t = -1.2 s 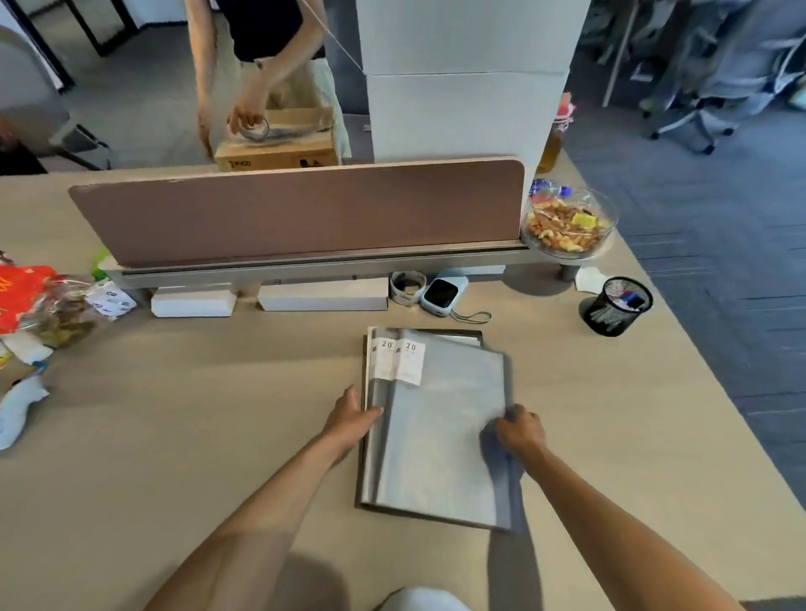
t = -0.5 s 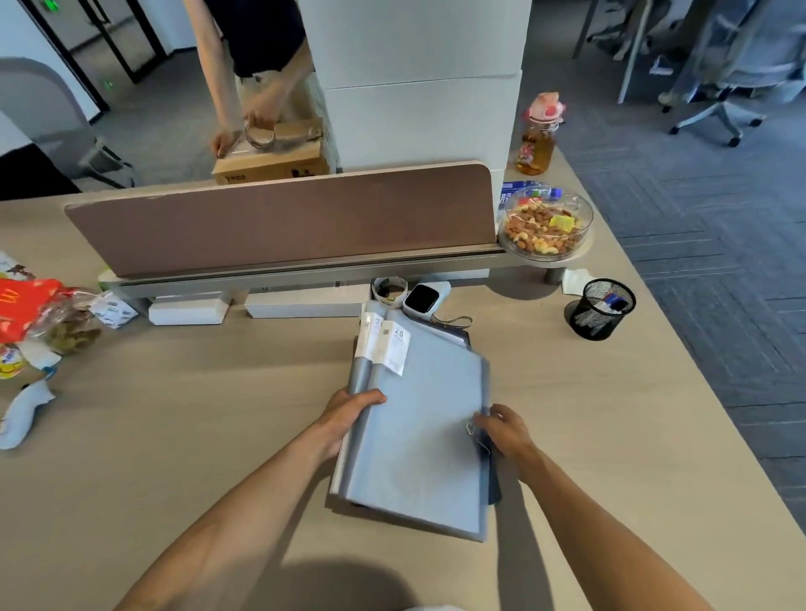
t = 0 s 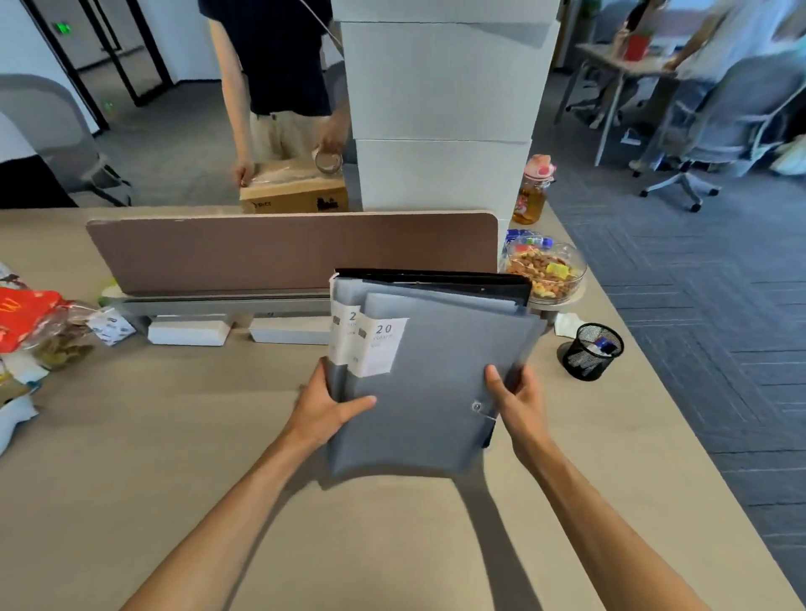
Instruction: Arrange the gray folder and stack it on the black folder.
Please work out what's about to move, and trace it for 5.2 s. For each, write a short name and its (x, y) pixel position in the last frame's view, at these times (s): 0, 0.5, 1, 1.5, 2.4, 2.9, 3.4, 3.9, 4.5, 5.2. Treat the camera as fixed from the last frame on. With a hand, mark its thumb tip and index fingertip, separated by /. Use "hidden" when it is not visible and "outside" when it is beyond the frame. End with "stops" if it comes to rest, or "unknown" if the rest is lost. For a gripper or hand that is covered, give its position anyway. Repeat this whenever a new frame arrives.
stack of gray and black folders: (422, 375) (392, 396) (391, 387) (413, 389) (519, 423) (525, 411) (534, 410) (531, 407) (526, 406) (536, 401)
left hand: (374, 402)/(349, 365) (350, 387)/(330, 347) (364, 392)/(335, 318) (367, 400)/(349, 359) (491, 401)/(454, 385) (497, 389)/(460, 378) (494, 378)/(462, 366) (499, 407)/(472, 379) (495, 403)/(475, 375) (492, 382)/(472, 378)
right hand: (488, 373)/(491, 365) (445, 379)/(462, 360) (434, 401)/(461, 363) (446, 404)/(482, 388) (549, 409)/(565, 393) (548, 390)/(569, 387) (561, 394)/(571, 390) (563, 417)/(576, 411) (559, 416)/(567, 413) (574, 413)/(584, 418)

